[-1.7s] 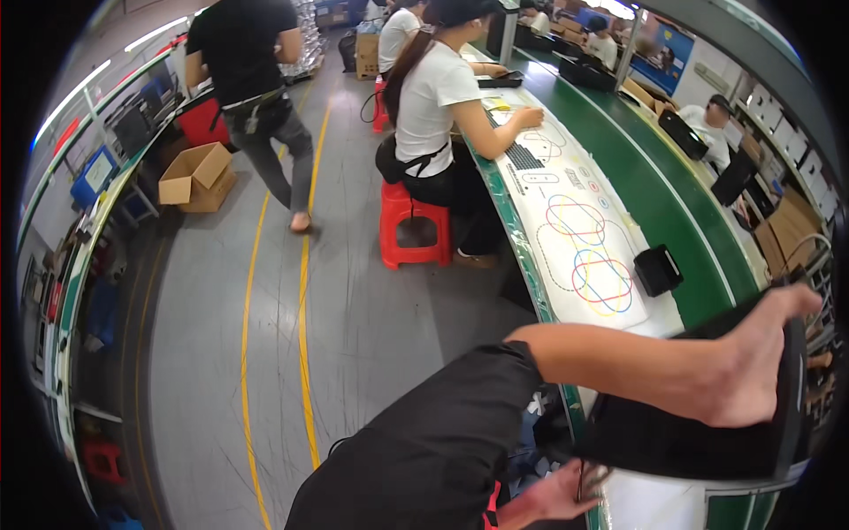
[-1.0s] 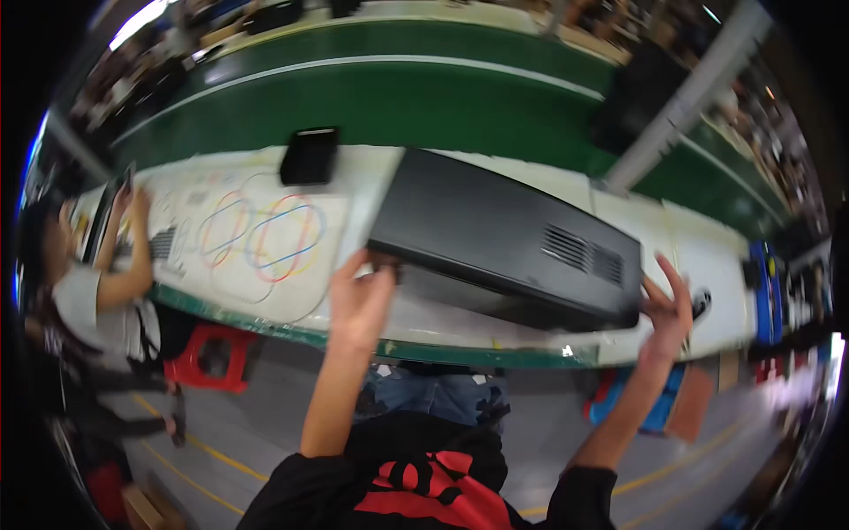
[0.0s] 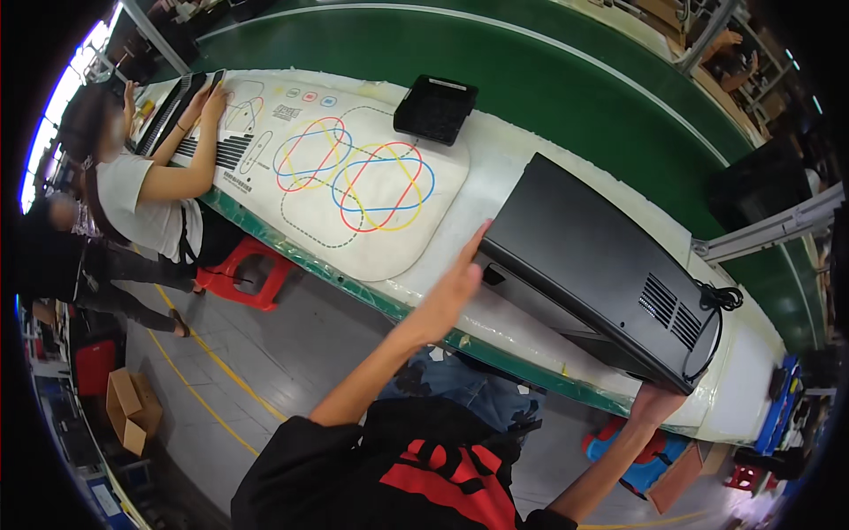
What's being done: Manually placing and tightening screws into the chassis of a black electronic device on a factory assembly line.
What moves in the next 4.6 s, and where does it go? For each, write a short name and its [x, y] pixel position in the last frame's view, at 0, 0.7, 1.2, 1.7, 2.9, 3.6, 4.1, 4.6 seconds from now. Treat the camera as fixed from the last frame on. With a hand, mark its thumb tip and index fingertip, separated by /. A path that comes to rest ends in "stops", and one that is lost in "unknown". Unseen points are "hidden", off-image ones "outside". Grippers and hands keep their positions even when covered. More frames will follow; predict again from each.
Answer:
black electronic device chassis: [600, 276] [584, 211] [586, 216] [583, 218] stops
small black screw: hidden hidden hidden hidden [411, 180] [526, 337] [695, 315] [693, 307]
left hand: [476, 265]/[475, 230] [448, 109]/[452, 98] [457, 113]/[460, 108] [449, 111]/[447, 107] [395, 168]/[417, 168] [521, 343]/[523, 328] [539, 369]/[536, 361] [528, 366]/[526, 358]
right hand: [700, 376]/[690, 348] [668, 325]/[669, 308] [662, 317]/[663, 310] [661, 322]/[662, 310] [635, 371]/[639, 366] [536, 348]/[556, 350] [699, 323]/[716, 328] [701, 312]/[714, 313]

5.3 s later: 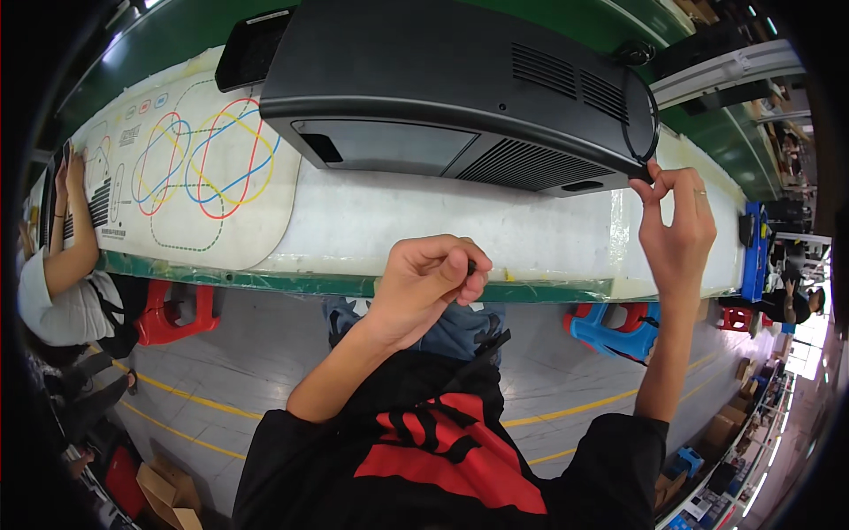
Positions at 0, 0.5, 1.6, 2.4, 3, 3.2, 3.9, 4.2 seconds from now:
small black screw: [471, 266] [477, 281] [633, 151] hidden hidden hidden hidden hidden
small black screw: hidden hidden hidden hidden [455, 286] [455, 283] [505, 105] hidden
left hand: [463, 255]/[483, 268] [465, 271]/[484, 288] [461, 277]/[469, 286] [444, 272]/[461, 255] [445, 291]/[452, 288] [449, 284]/[456, 282] [382, 258]/[408, 275] [357, 252]/[389, 273]
right hand: [648, 179]/[667, 189] [494, 299]/[518, 309] [644, 161]/[669, 173] [634, 164]/[654, 177] [476, 295]/[501, 310] [474, 293]/[498, 310] [539, 105]/[560, 100] [531, 95]/[516, 50]

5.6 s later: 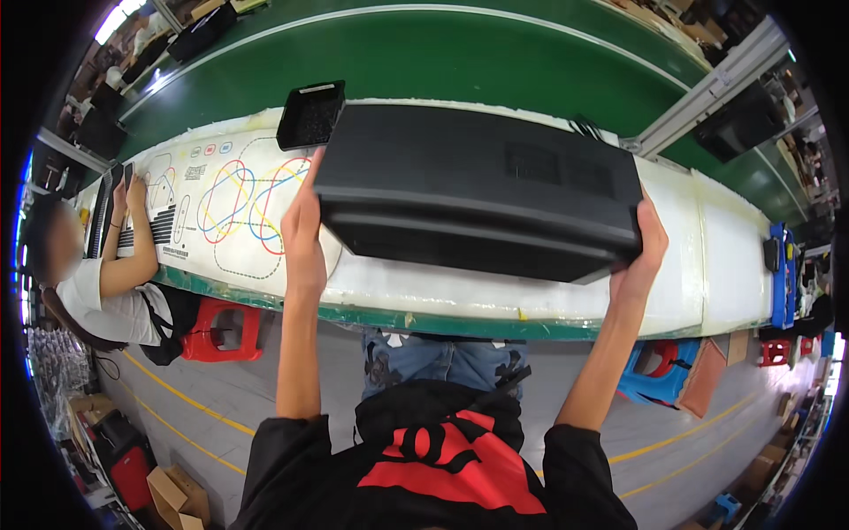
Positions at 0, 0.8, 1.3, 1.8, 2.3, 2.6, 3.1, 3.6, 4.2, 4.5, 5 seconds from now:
small black screw: hidden hidden hidden hidden [479, 313] [494, 315] [643, 175] hidden hidden hidden hidden
small black screw: hidden hidden hidden hidden hidden hidden hidden hidden [488, 299] [493, 299] [534, 206]
left hand: [290, 193]/[314, 154] [326, 119]/[328, 112] [321, 107]/[322, 101] [329, 233]/[336, 258] [477, 314]/[482, 317] [488, 315]/[495, 318] [484, 322]/[488, 327] [478, 310]/[488, 317] [476, 298]/[508, 295] [483, 293]/[515, 302] [483, 283]/[518, 305]
right hand: [657, 209]/[644, 185] [619, 249]/[623, 243] [622, 247]/[624, 242] [617, 329]/[628, 323] [490, 316]/[511, 317] [513, 311]/[534, 330] [654, 179]/[675, 190] [645, 176]/[646, 170] [659, 231]/[674, 217] [520, 306]/[518, 315] [545, 206]/[567, 196]

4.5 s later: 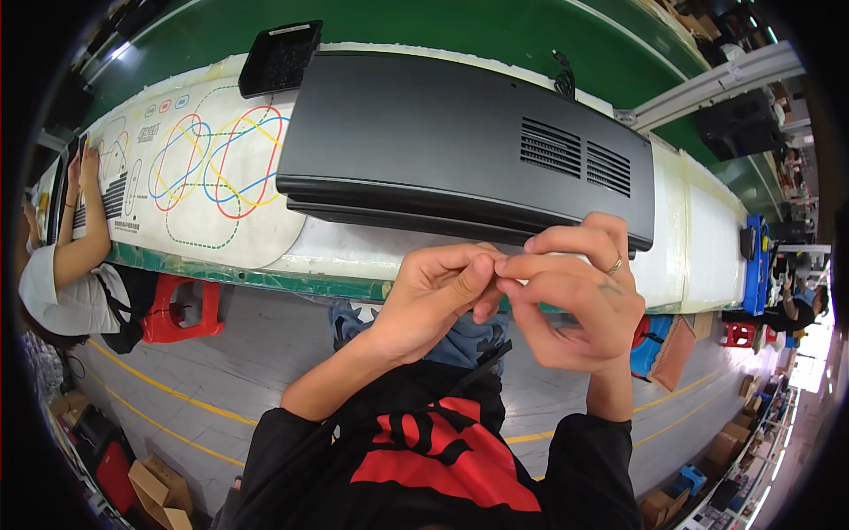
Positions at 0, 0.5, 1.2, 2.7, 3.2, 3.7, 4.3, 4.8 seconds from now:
black electronic device chassis: [471, 152] [471, 152] [471, 152] [578, 84] outside outside [604, 5] [604, 5]
small black screw: [496, 270] [550, 162] hidden hidden hidden hidden hidden hidden
left hand: [484, 263]/[519, 274] [479, 251]/[517, 275] [426, 276]/[450, 296] [413, 122]/[405, 108] [457, 122]/[461, 125] [446, 126]/[453, 129] [466, 140]/[471, 142] outside
right hand: [527, 278]/[533, 292] [560, 164]/[594, 154] [539, 87]/[540, 58] [756, 87]/[732, 75] unknown

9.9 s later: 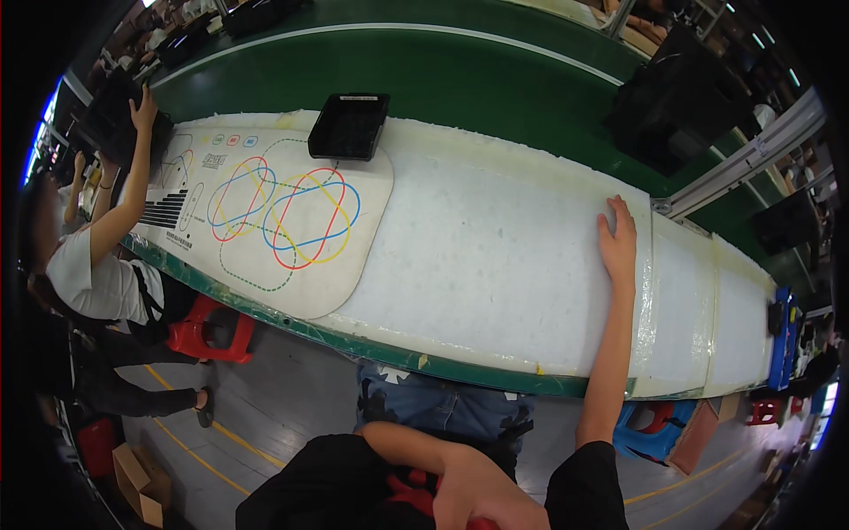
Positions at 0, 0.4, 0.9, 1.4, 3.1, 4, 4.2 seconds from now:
left hand: outside outside [346, 513]/outside [363, 484]/outside unknown

